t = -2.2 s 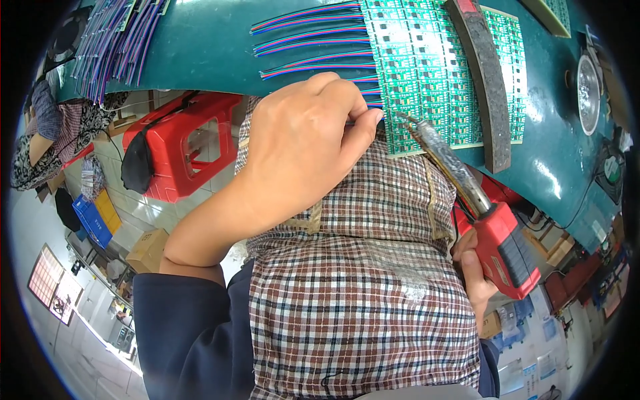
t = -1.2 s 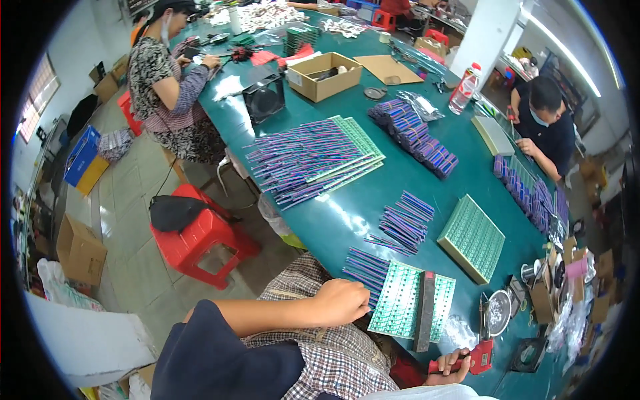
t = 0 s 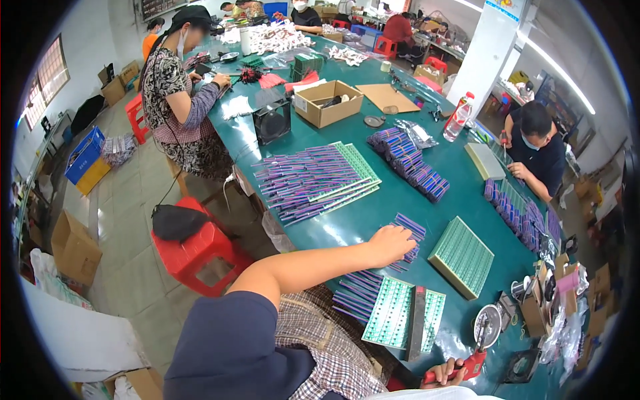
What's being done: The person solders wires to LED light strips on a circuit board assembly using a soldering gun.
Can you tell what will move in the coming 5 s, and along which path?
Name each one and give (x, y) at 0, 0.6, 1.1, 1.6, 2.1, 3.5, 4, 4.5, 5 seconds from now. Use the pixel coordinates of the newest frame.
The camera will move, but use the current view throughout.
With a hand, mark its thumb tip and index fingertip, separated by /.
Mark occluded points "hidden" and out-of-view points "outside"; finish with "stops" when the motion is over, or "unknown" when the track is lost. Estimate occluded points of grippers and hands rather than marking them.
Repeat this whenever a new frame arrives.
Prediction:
red soldering gun: (474, 363) (477, 363) (477, 363) (476, 362) (479, 358) (472, 359) (483, 383) (489, 380) (501, 371)
multicolored ribbon wire: hidden hidden hidden hidden (385, 223) (235, 306) (284, 263) (379, 319) (417, 355)
left hand: (400, 258)/(405, 248) (400, 255)/(398, 253) (401, 253)/(401, 252) (398, 251)/(399, 244) (388, 257)/(386, 251) (199, 387)/(147, 374) (221, 306)/(208, 293) (371, 313)/(378, 306) (425, 360)/(414, 353)
right hand: (464, 369)/(459, 363) (468, 367)/(462, 361) (470, 367)/(463, 361) (469, 367)/(462, 361) (472, 364)/(465, 359) (462, 363)/(457, 358) (470, 379)/(469, 372) (477, 375)/(477, 375) (489, 377)/(487, 364)

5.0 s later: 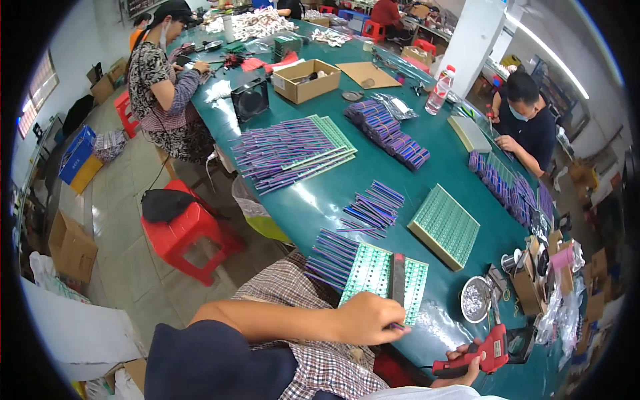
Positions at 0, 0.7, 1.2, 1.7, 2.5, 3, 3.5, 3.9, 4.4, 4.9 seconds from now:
red soldering gun: (493, 349) (556, 382) (511, 370) (456, 360) (418, 362) (396, 372) (389, 371) (387, 370) (391, 371) (386, 373)
multicolored ribbon wire: (396, 326) (383, 337) (364, 301) (359, 286) (349, 255) (328, 286) stops
left hand: (404, 331)/(393, 324) (383, 347)/(383, 331) (361, 301)/(361, 296) (346, 268)/(344, 264) (366, 266)/(366, 261) (336, 289)/(326, 284) stops
right hand: (480, 355)/(478, 341) (528, 398)/(540, 386) (479, 382)/(499, 367) (429, 370)/(437, 351) (385, 375)/(398, 354) (362, 377)/(373, 364) (355, 375)/(359, 373) (354, 373)/(360, 372) (359, 373)/(363, 374) (351, 376)/(356, 378)

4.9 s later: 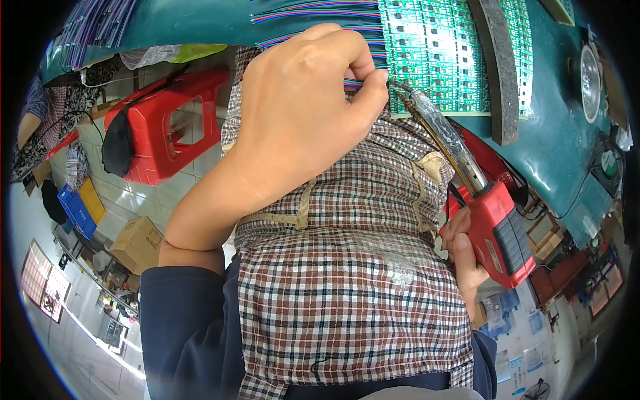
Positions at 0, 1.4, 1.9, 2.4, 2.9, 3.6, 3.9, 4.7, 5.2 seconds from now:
red soldering gun: (495, 222) (497, 225) (497, 231) (507, 233) (510, 233) (509, 238) (496, 236) stops
multicolored ribbon wire: hidden hidden hidden hidden hidden (362, 30) (350, 100) stops
left hand: (372, 73)/(350, 77) (377, 75)/(350, 81) (375, 77)/(350, 81) (375, 78)/(352, 80) (357, 1)/(330, 3) (398, 34)/(379, 29) (371, 94)/(351, 93) stops
right hand: (448, 236)/(453, 230) (448, 237)/(454, 230) (450, 244)/(454, 234) (459, 244)/(466, 232) (468, 242)/(473, 216) (470, 248)/(468, 229) (451, 250)/(460, 221) (449, 241)/(453, 234) (451, 245)/(449, 234)

